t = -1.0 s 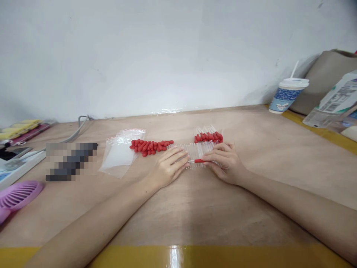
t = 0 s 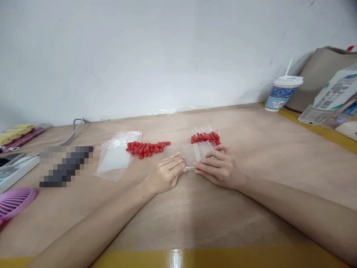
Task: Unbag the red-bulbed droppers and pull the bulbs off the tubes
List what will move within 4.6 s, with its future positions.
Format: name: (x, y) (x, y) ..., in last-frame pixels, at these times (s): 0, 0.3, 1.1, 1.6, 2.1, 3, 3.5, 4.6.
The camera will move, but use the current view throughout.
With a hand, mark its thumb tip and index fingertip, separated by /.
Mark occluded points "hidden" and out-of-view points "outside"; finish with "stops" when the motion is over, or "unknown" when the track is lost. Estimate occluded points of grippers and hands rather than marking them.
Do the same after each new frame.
red rubber bulb: (197, 169) (216, 154) (224, 144) (227, 145) stops
clear dropper tube: (189, 168) (175, 157) (168, 151) hidden hidden hidden hidden hidden
red rubber bulb: hidden hidden hidden hidden (217, 128) (198, 163) (196, 169) hidden
clear dropper tube: hidden hidden hidden hidden (209, 122) (189, 164) (189, 169) (190, 170)
left hand: (185, 170)/(188, 168) (171, 161)/(174, 158) (164, 157)/(171, 151) (173, 163)/(171, 154) (170, 159)/(172, 154) (185, 166)/(187, 161) (186, 170)/(187, 168) (187, 171)/(188, 171)
right hand: (198, 169)/(196, 168) (214, 153)/(212, 150) (225, 141)/(226, 143) (223, 137)/(223, 137) (221, 129)/(220, 130) (194, 170)/(192, 157) (196, 170)/(193, 166) (196, 172)/(192, 170)

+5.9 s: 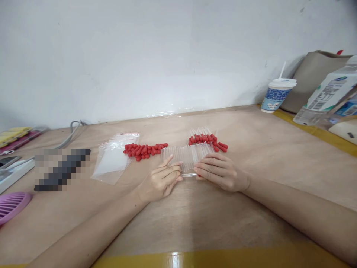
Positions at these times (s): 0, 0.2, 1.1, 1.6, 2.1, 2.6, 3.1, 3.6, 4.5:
red rubber bulb: (199, 176) (216, 149) (221, 141) (223, 144) stops
clear dropper tube: (189, 175) (171, 159) (168, 155) hidden hidden hidden hidden hidden hidden
red rubber bulb: hidden hidden hidden hidden (215, 139) (209, 143) (198, 159) (198, 163) (197, 170)
clear dropper tube: hidden hidden hidden hidden (210, 132) (197, 139) (186, 160) (190, 164) (188, 168)
left hand: (180, 178)/(183, 178) (166, 166)/(170, 165) (170, 161)/(173, 153) (172, 173)/(175, 158) (171, 171)/(175, 156) (168, 160)/(172, 148) (180, 163)/(185, 159) (184, 168)/(189, 163) (183, 170)/(185, 168)
right hand: (201, 177)/(195, 173) (216, 153)/(212, 151) (222, 138)/(222, 140) (222, 137)/(221, 139) (216, 136)/(217, 139) (214, 145)/(213, 144) (204, 161)/(202, 159) (194, 166)/(193, 165) (198, 170)/(193, 167)

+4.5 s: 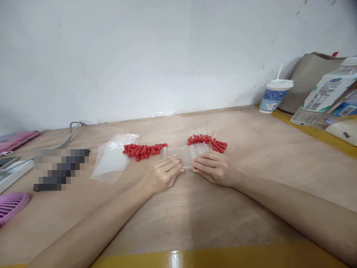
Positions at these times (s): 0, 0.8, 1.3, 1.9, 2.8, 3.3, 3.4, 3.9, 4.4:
red rubber bulb: (195, 169) (227, 134) (222, 138) (223, 141) stops
clear dropper tube: (187, 168) (171, 145) (174, 150) hidden hidden hidden hidden hidden hidden
red rubber bulb: hidden hidden hidden hidden (208, 138) (206, 136) (193, 142) (200, 162) (199, 165)
clear dropper tube: hidden hidden hidden hidden (205, 131) (195, 132) (181, 141) (189, 165) (191, 165)
left hand: (182, 170)/(184, 168) (162, 154)/(169, 145) (167, 158)/(175, 152) (168, 155)/(173, 151) (171, 173)/(174, 158) (166, 160)/(171, 151) (167, 159)/(172, 149) (184, 167)/(189, 157) (188, 168)/(191, 163)
right hand: (197, 170)/(192, 167) (226, 136)/(227, 133) (224, 138)/(224, 138) (221, 138)/(220, 140) (202, 140)/(205, 138) (208, 138)/(205, 136) (211, 146)/(206, 142) (207, 161)/(200, 160) (195, 170)/(193, 162)

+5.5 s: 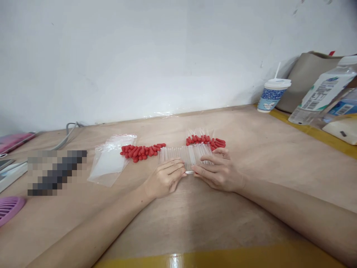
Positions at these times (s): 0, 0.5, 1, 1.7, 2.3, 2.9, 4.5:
red rubber bulb: (196, 173) (197, 173) (198, 173) (199, 173) (230, 135) (222, 136) (222, 139)
clear dropper tube: (189, 172) (190, 173) (189, 171) (190, 172) (169, 146) (173, 152) hidden
left hand: (184, 175)/(187, 174) (184, 176)/(188, 175) (185, 174)/(188, 172) (183, 175)/(187, 173) (163, 154)/(167, 149) (170, 160)/(176, 153) (175, 170)/(178, 159)
right hand: (198, 172)/(194, 171) (201, 170)/(197, 173) (194, 172)/(192, 170) (200, 171)/(197, 170) (225, 136)/(224, 133) (221, 136)/(224, 135) unknown

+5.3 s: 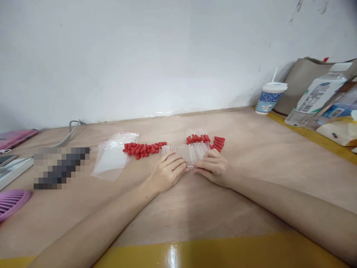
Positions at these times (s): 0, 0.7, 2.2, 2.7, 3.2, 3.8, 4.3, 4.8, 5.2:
red rubber bulb: (196, 167) (196, 169) (219, 137) (219, 137) hidden hidden hidden hidden hidden
clear dropper tube: (190, 167) (191, 169) (174, 149) hidden hidden hidden hidden hidden hidden
red rubber bulb: hidden hidden hidden hidden (207, 138) (209, 137) (199, 160) (194, 166) (196, 169)
clear dropper tube: hidden hidden hidden hidden (204, 131) (200, 130) (189, 161) (189, 166) (189, 169)
left hand: (187, 169)/(188, 167) (189, 169)/(191, 166) (169, 154)/(175, 150) (180, 173)/(182, 156) (179, 173)/(181, 153) (176, 165)/(178, 146) (182, 165)/(188, 159) (187, 169)/(189, 166) (185, 171)/(188, 169)
right hand: (196, 170)/(193, 166) (196, 169)/(194, 166) (222, 137)/(224, 132) (221, 138)/(223, 132) (206, 138)/(210, 138) (213, 139)/(213, 140) (206, 161)/(204, 160) (195, 168)/(192, 164) (198, 170)/(194, 167)

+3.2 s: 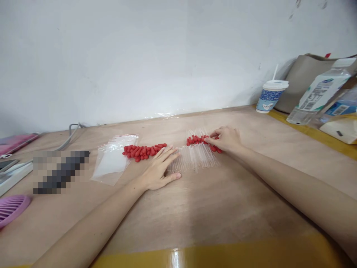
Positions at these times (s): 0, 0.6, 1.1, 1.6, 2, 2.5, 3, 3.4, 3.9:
red rubber bulb: (208, 138) (209, 137) (199, 162) (195, 168) (197, 171) (200, 171) (227, 135) (222, 136) (219, 139)
clear dropper tube: (204, 132) (200, 131) (189, 163) (190, 167) (189, 171) (191, 171) (171, 145) (177, 151) hidden
left hand: (179, 175)/(181, 154) (176, 167)/(177, 148) (182, 167)/(189, 160) (187, 171)/(190, 168) (185, 173)/(189, 172) (184, 174)/(188, 171) (164, 153)/(169, 146) (171, 155)/(178, 150) (183, 173)/(183, 156)
right hand: (206, 138)/(211, 139) (214, 140)/(214, 141) (207, 163)/(205, 162) (195, 170)/(193, 166) (199, 172)/(195, 169) (202, 173)/(196, 170) (227, 137)/(223, 134) (224, 137)/(227, 134) (220, 144)/(222, 143)

